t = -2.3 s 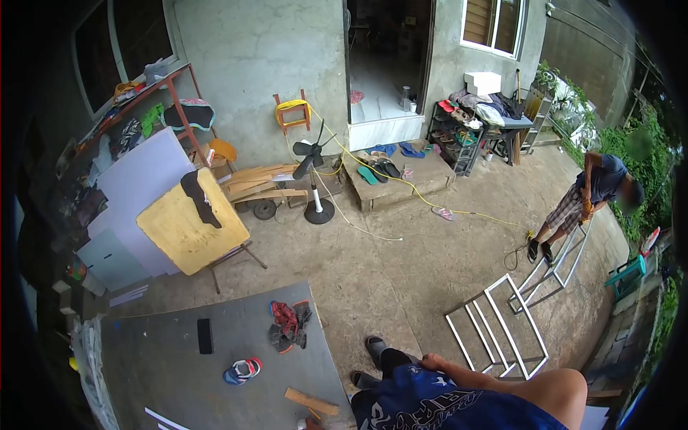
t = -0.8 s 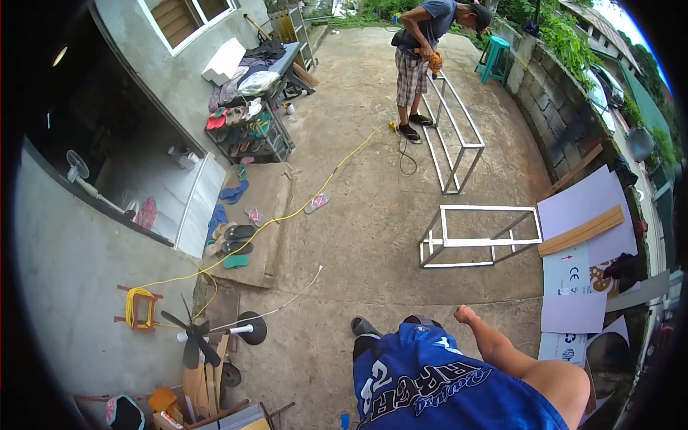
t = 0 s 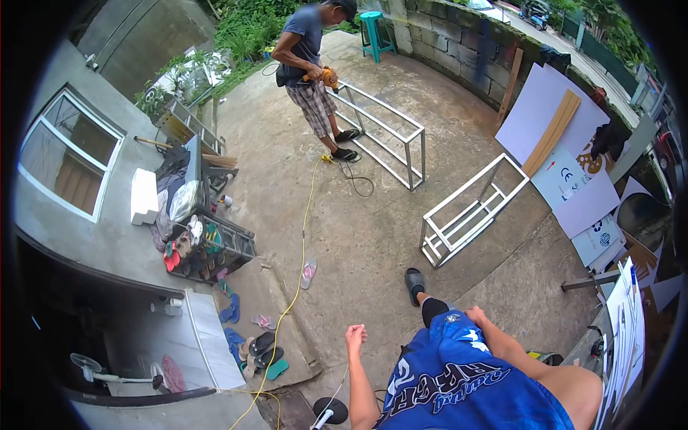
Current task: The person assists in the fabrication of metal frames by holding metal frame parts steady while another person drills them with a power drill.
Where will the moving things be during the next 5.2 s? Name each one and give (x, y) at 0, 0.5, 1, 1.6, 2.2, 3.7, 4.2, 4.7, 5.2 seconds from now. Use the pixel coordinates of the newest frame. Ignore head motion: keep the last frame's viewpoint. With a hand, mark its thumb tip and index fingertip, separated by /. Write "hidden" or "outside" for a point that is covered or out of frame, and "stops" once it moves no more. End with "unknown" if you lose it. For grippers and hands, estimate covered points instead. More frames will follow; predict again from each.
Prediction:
left hand: (363, 325)/(361, 327) (355, 301)/(355, 306) (327, 242)/(326, 248) (317, 180)/(316, 185) (354, 185)/(355, 192) (364, 184)/(365, 188) (359, 178)/(361, 182) (338, 181)/(340, 186) (318, 168)/(319, 171)
right hand: (463, 313)/(465, 314) (438, 252)/(438, 255) (415, 237)/(419, 242) (410, 210)/(412, 216) (431, 154)/(432, 158) (437, 167)/(441, 173) (437, 164)/(440, 169) (421, 153)/(423, 157) (388, 143)/(392, 148)

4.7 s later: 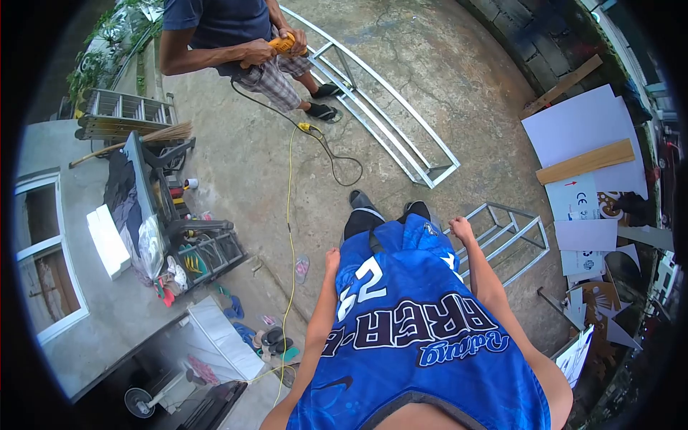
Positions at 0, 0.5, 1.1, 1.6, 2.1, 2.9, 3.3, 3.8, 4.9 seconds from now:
left hand: (337, 248)/(340, 251) (308, 228)/(308, 230) (277, 272)/(274, 262) (287, 246)/(279, 235) (280, 260)/(272, 251) (278, 250)/(266, 247) (277, 251)/(266, 247) (278, 254)/(267, 250) (276, 255)/(263, 253)
right hand: (449, 221)/(451, 225) (410, 213)/(414, 216) (405, 256)/(402, 227) (389, 256)/(400, 251) (377, 272)/(380, 254) (376, 268)/(373, 250) (374, 272)/(375, 259) (365, 275)/(377, 266) (365, 274)/(372, 260)

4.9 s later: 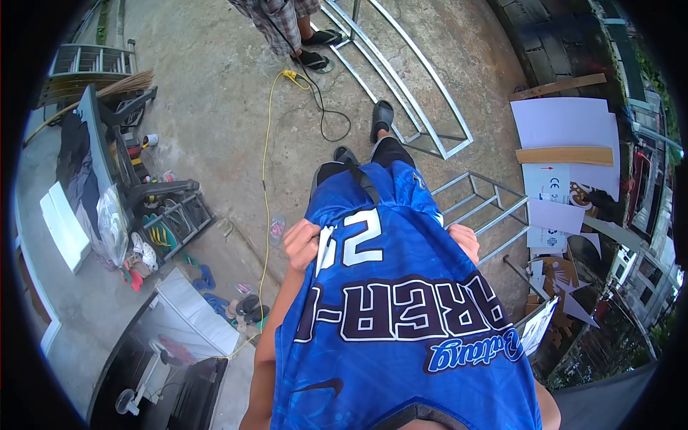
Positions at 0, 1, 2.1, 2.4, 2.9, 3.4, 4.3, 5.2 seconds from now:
long rectangular metal frame: (396, 73) (396, 73) (384, 46) (378, 58) (378, 68) (381, 74) (374, 77) (376, 51)
left hand: (332, 243)/(316, 243) (331, 242)/(314, 241) (367, 234)/(361, 222) (404, 214)/(400, 202) (431, 184)/(427, 175) (342, 111)/(345, 116) (372, 75)/(394, 86) (371, 76)/(388, 85)
right hand: (440, 260)/(448, 245) (438, 259)/(447, 244) (423, 112)/(426, 110) (409, 102)/(403, 98) (408, 106)/(401, 106) (410, 106)/(402, 103) (448, 95)/(448, 100) (454, 99)/(453, 106)

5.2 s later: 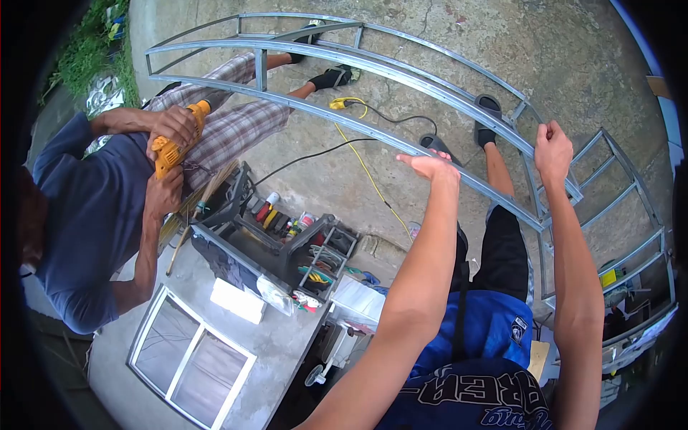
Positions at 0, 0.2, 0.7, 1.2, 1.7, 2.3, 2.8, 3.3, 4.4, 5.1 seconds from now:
long rectangular metal frame: (382, 86) (381, 85) (403, 94) (421, 103) (429, 107) (383, 82) (375, 81) stops
right hand: (543, 125)/(545, 134) (542, 123)/(544, 133) (598, 203)/(584, 201) (577, 202)/(567, 196) (575, 205)/(565, 198) (575, 205)/(565, 202) (577, 206)/(569, 207) stops

